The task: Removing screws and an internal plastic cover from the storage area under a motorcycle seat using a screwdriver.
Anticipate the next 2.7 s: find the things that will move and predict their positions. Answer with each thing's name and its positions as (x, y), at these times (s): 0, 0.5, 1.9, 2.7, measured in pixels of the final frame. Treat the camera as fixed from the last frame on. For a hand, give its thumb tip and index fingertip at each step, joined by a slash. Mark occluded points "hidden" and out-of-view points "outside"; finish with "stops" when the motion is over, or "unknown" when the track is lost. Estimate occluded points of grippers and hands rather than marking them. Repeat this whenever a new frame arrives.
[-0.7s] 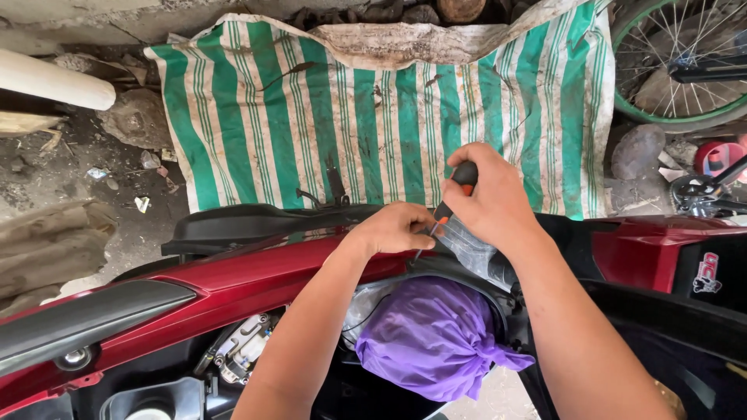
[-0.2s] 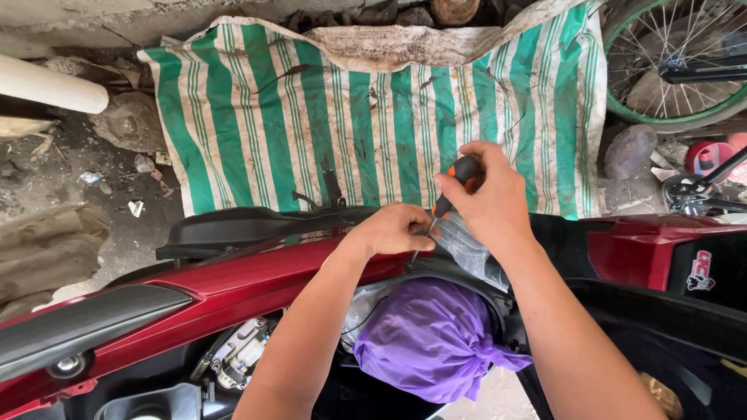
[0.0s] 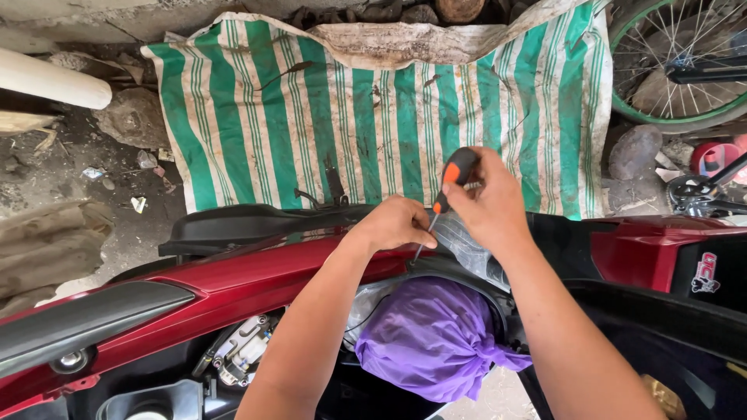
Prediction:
black and orange screwdriver: (448, 190) (452, 194) (464, 197) (472, 416)
left hand: (436, 242)/(432, 230) (437, 248)/(426, 236) (415, 257)/(418, 260) (403, 258)/(399, 260)
right hand: (447, 186)/(465, 154) (452, 191)/(469, 150) (445, 213)/(450, 189) outside

